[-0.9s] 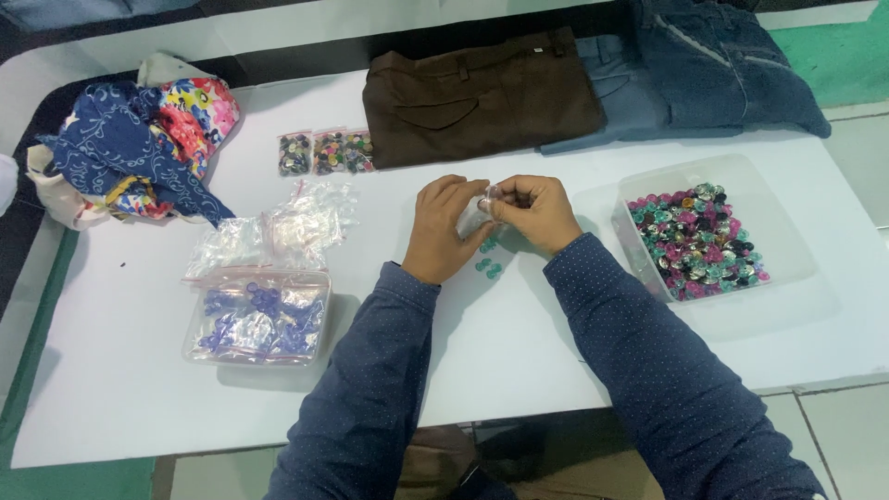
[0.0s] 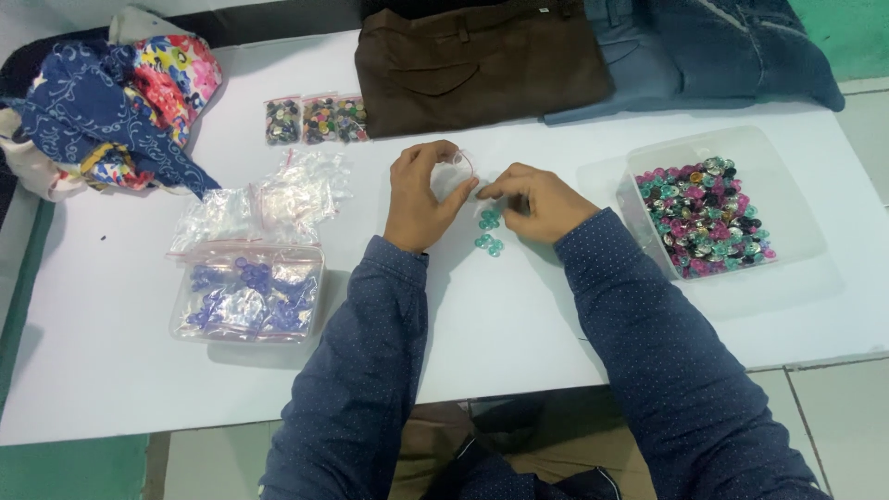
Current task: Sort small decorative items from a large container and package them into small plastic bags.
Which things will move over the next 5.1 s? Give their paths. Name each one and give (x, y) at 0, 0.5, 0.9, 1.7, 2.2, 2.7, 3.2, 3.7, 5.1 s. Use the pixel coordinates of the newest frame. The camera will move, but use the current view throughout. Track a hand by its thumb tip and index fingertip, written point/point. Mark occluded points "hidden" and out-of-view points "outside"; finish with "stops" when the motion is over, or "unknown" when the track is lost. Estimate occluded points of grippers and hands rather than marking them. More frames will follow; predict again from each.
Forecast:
small clear zip bag: (453, 178) (455, 180) (466, 182) (450, 169) (455, 172) (477, 184) (452, 171) (456, 174) (462, 178)
teal button: (489, 215) (487, 217) (505, 157) hidden hidden hidden hidden hidden hidden
teal button: (483, 225) (483, 225) (483, 225) (483, 227) (491, 200) (496, 167) hidden hidden hidden
pair of teal buttons: (495, 249) (495, 249) (495, 249) (495, 249) (495, 249) (495, 249) (495, 249) (495, 249) (490, 207)
left hand: (474, 179)/(456, 150) (477, 184)/(457, 157) (490, 185)/(469, 157) (475, 167)/(447, 141) (480, 174)/(454, 143) (502, 190)/(484, 158) (477, 169)/(448, 140) (483, 175)/(456, 144) (488, 179)/(463, 152)
right hand: (505, 213)/(481, 197) (498, 211)/(486, 201) (503, 162)/(496, 150) (498, 232)/(474, 226) (496, 199)/(488, 192) (497, 169)/(495, 158) (505, 248)/(479, 225) (500, 235)/(490, 224) (497, 216)/(487, 207)

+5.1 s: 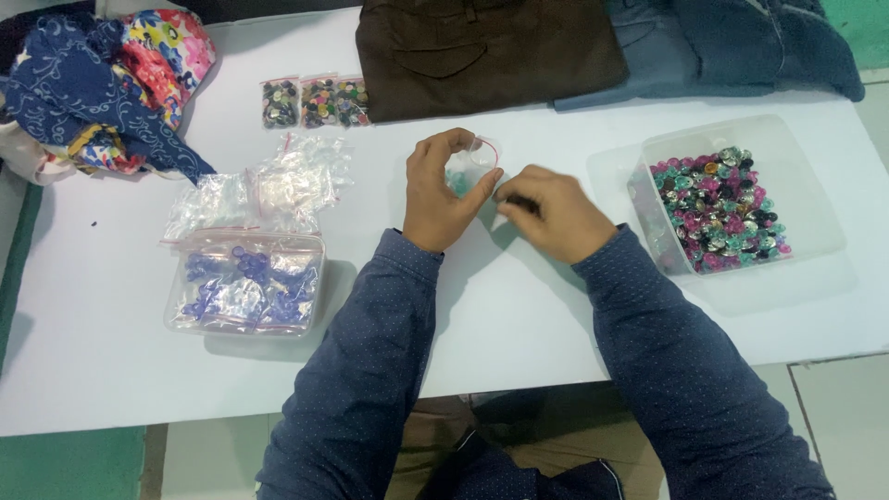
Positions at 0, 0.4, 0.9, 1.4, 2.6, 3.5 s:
small clear zip bag: (471, 168) (496, 185) (500, 184) (488, 176) (489, 186) (487, 214)
pair of teal buttons: (499, 199) (512, 162) hidden hidden hidden hidden
left hand: (498, 169)/(472, 141) (524, 191)/(504, 156) (509, 192)/(513, 152) (483, 214)/(497, 204) (473, 210)/(482, 206) (475, 219)/(479, 217)
right hand: (506, 208)/(496, 198) (519, 163)/(514, 156) (511, 176)/(510, 180) (518, 182)/(513, 187) (501, 218)/(490, 204) (497, 222)/(493, 216)

